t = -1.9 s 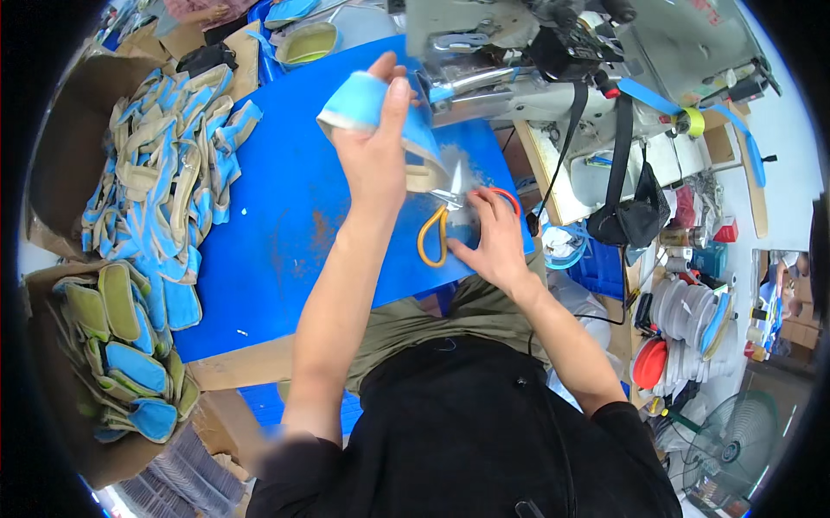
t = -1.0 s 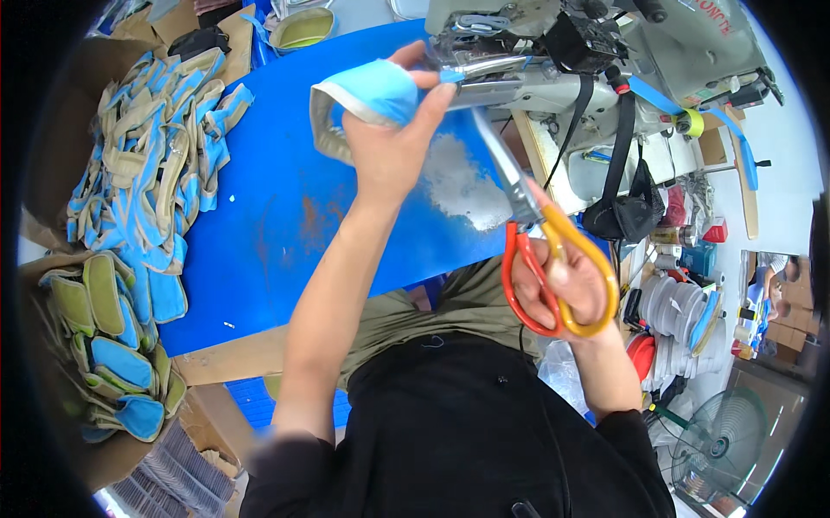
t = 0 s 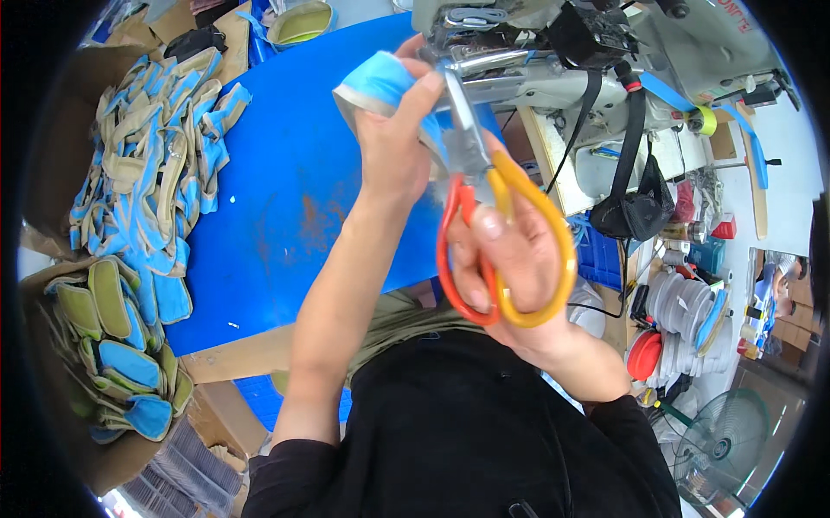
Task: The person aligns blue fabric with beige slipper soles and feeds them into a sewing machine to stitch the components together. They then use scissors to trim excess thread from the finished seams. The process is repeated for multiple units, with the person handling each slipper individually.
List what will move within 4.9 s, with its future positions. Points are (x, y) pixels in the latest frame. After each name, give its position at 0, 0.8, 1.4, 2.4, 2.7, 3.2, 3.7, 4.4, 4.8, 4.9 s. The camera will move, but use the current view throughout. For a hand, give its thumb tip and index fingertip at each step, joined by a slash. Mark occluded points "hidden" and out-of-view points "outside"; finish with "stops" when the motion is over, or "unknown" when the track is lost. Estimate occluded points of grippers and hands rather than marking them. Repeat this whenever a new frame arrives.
scissors with red and yellow handles: (482, 188) (480, 195) (475, 192) (455, 223) (450, 211) stops
blue and beige fabric loop: (385, 98) (382, 101) (384, 98) (313, 240) (319, 261) (320, 275) (316, 270) (340, 289) (361, 285) (361, 285)
left hand: (434, 78)/(431, 77) (437, 80)/(432, 79) (443, 77)/(435, 79) (268, 216)/(292, 177) (275, 256)/(294, 214) (271, 276)/(283, 236) (271, 276)/(276, 237) (343, 313)/(328, 284) (354, 299)/(348, 281) (353, 295)/(346, 280)
right hand: (476, 207)/(476, 141) (500, 205)/(464, 147) (492, 213)/(468, 145) (462, 254)/(459, 217) (385, 277)/(382, 244) (355, 297)/(355, 281) (349, 289)/(359, 282) (363, 296)/(371, 284) (383, 292)/(391, 278) (383, 293)/(391, 281)

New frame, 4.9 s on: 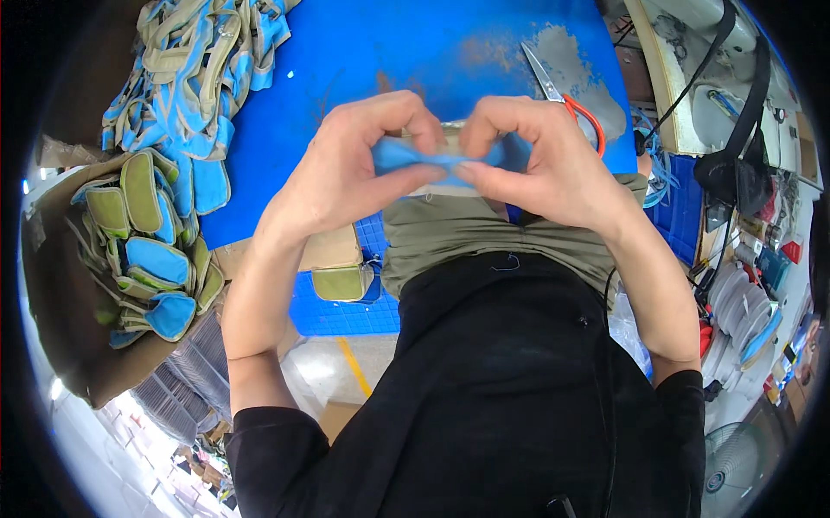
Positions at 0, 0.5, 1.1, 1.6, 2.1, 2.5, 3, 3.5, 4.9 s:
blue and beige fabric loop: (444, 161) (437, 158) (410, 162) (374, 183) (407, 203) (405, 253) (448, 269) (474, 264) (492, 172)
blue and green mesh fabric panel: (210, 185) (210, 185) (210, 185) (210, 185) (212, 185) (279, 204) (290, 163) (327, 89) (448, 88)
left hand: (430, 173)/(425, 150) (428, 159)/(404, 156) (396, 155)/(371, 157) (362, 168)/(334, 149) (248, 196)/(221, 196) (301, 243)/(293, 233) (340, 218)/(305, 174) (258, 156)/(253, 118) (362, 78)/(342, 39)
right hand: (472, 173)/(484, 162) (463, 160)/(478, 150) (432, 153)/(443, 146) (418, 169)/(429, 163) (443, 217)/(443, 210) (454, 268)/(446, 263) (490, 298)/(484, 293) (490, 303)/(489, 295) (536, 154)/(543, 141)

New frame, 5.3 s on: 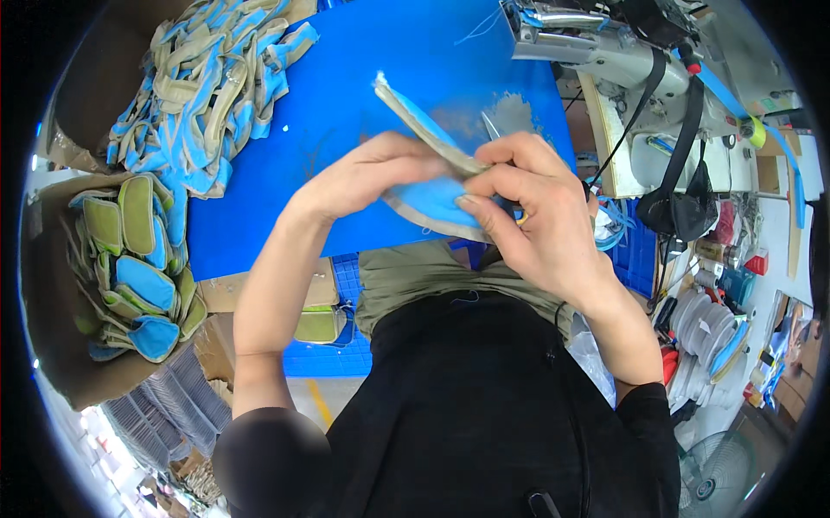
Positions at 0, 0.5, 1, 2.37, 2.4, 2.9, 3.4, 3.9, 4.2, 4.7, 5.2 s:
blue and beige fabric loop: (444, 207) (425, 206) (436, 225) (437, 193) (438, 188) (454, 78) (467, 65) (497, 56) (488, 62) (509, 105) (509, 110)
blue and green mesh fabric panel: (431, 132) (468, 164) (474, 182) (564, 200) (575, 193) (607, 84) (590, 77) (656, 66) (650, 90) (643, 116) (641, 117)
left hand: (437, 158)/(450, 164) (403, 165)/(395, 159) (398, 196)/(385, 194) (429, 141)/(399, 121) (434, 130)/(403, 106) (457, 5)/outside outside outside (489, 129)/(485, 113) (520, 181)/(530, 165) (520, 193)/(524, 170)
right hand: (476, 204)/(481, 194) (469, 214)/(475, 208) (476, 217)/(489, 216) (482, 200)/(467, 192) (483, 190)/(468, 185) (521, 60)/(496, 60) (529, 39)/(511, 43) (541, 40)/(524, 42) (538, 64)/(521, 56) (529, 122)/(534, 99) (556, 162)/(536, 158)

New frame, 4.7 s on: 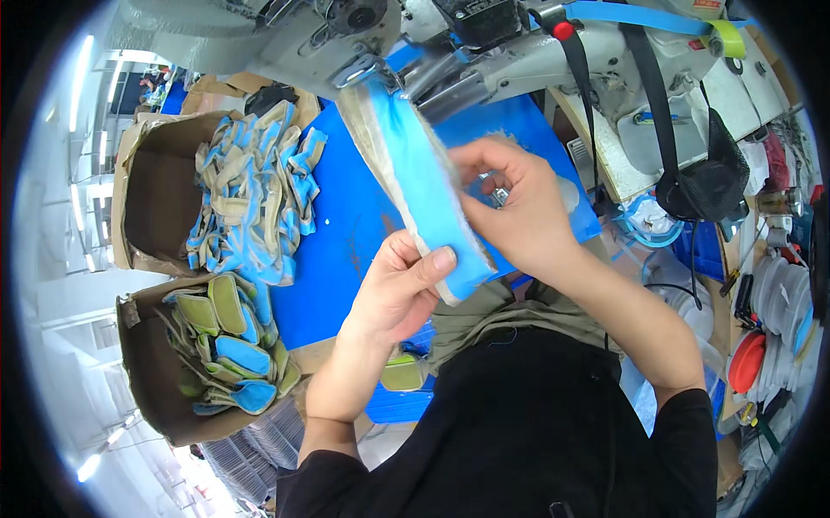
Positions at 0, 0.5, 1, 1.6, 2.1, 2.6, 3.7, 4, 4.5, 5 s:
blue and beige fabric loop: (418, 188) (415, 195) (417, 203) (414, 199) (414, 183) (407, 200) (404, 156) (404, 152) (396, 175) (403, 154)
blue and green mesh fabric panel: (454, 175) (449, 173) (440, 165) (452, 162) (454, 159) (445, 162) hidden hidden (412, 131) (412, 128)
left hand: (443, 252)/(459, 229) (446, 262)/(460, 234) (468, 292)/(471, 284) (460, 301)/(470, 284) (390, 137)/(402, 142) (396, 155)/(377, 125) (433, 178)/(435, 153) (418, 145)/(417, 120) (402, 152)/(388, 134) (426, 161)/(425, 143)
right hand: (446, 191)/(446, 167) (469, 223)/(461, 222) (429, 186)/(438, 207) (438, 221)/(436, 202) (463, 247)/(459, 228) (428, 269)/(436, 265) (450, 177)/(441, 158) (429, 141)/(421, 124) (422, 167)/(430, 166) (429, 154)/(432, 142)

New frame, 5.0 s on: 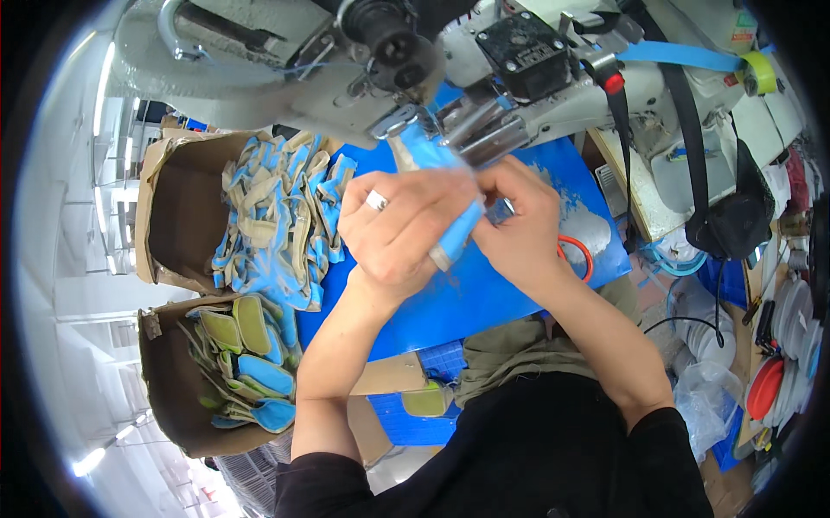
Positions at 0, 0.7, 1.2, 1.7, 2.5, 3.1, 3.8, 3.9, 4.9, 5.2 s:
blue and beige fabric loop: (441, 201) (417, 202) (439, 199) (456, 206) (449, 229) (458, 218) (453, 211) (447, 221) (451, 217) (425, 210)
blue and green mesh fabric panel: (451, 175) (450, 169) hidden hidden (475, 213) (477, 201) (479, 185) (472, 182) (461, 182) (458, 182)
left hand: (465, 211)/(465, 194) (418, 169)/(408, 154) (464, 212)/(461, 194) (459, 192)/(463, 175) (465, 221)/(466, 188) (472, 228)/(476, 189) (456, 208)/(456, 171) (455, 210)/(452, 174) (450, 203)/(453, 177) (440, 184)/(417, 154)
right hand: (466, 199)/(470, 188) (445, 187)/(462, 170) (454, 192)/(461, 174) (465, 185)/(468, 166) (467, 231)/(469, 212) (482, 218)/(476, 203) (473, 198)/(461, 178) (469, 199)/(457, 178) (463, 198)/(453, 174) (455, 189)/(449, 170)

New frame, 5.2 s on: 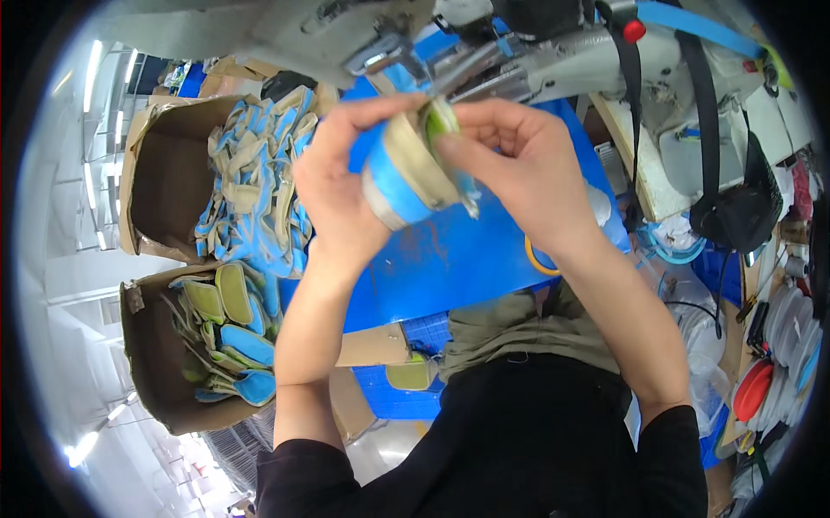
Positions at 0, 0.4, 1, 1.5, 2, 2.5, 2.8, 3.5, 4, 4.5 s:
blue and beige fabric loop: (409, 166) (383, 152) (431, 164) (420, 146) (413, 156) (426, 147) (431, 161) (443, 184) (433, 191) (423, 220)
blue and green mesh fabric panel: (447, 136) (443, 142) hidden hidden (439, 126) (460, 153) (472, 169) (498, 207) (486, 185) (484, 208)
left hand: (427, 136)/(402, 102) (390, 102)/(380, 90) (435, 173)/(438, 141) (390, 158)/(378, 122) (381, 110)/(422, 107) (444, 132)/(436, 112) (444, 121)/(432, 105) (458, 109)/(432, 87) (450, 198)/(454, 174) (446, 239)/(448, 198)
right hand: (444, 144)/(439, 124) (440, 143)/(437, 125) (456, 154)/(449, 136) (441, 131)/(448, 109) (435, 154)/(451, 139) (454, 150)/(462, 137) (457, 149)/(458, 131) (465, 154)/(454, 131) (483, 211)/(470, 183) (498, 235)/(481, 206)

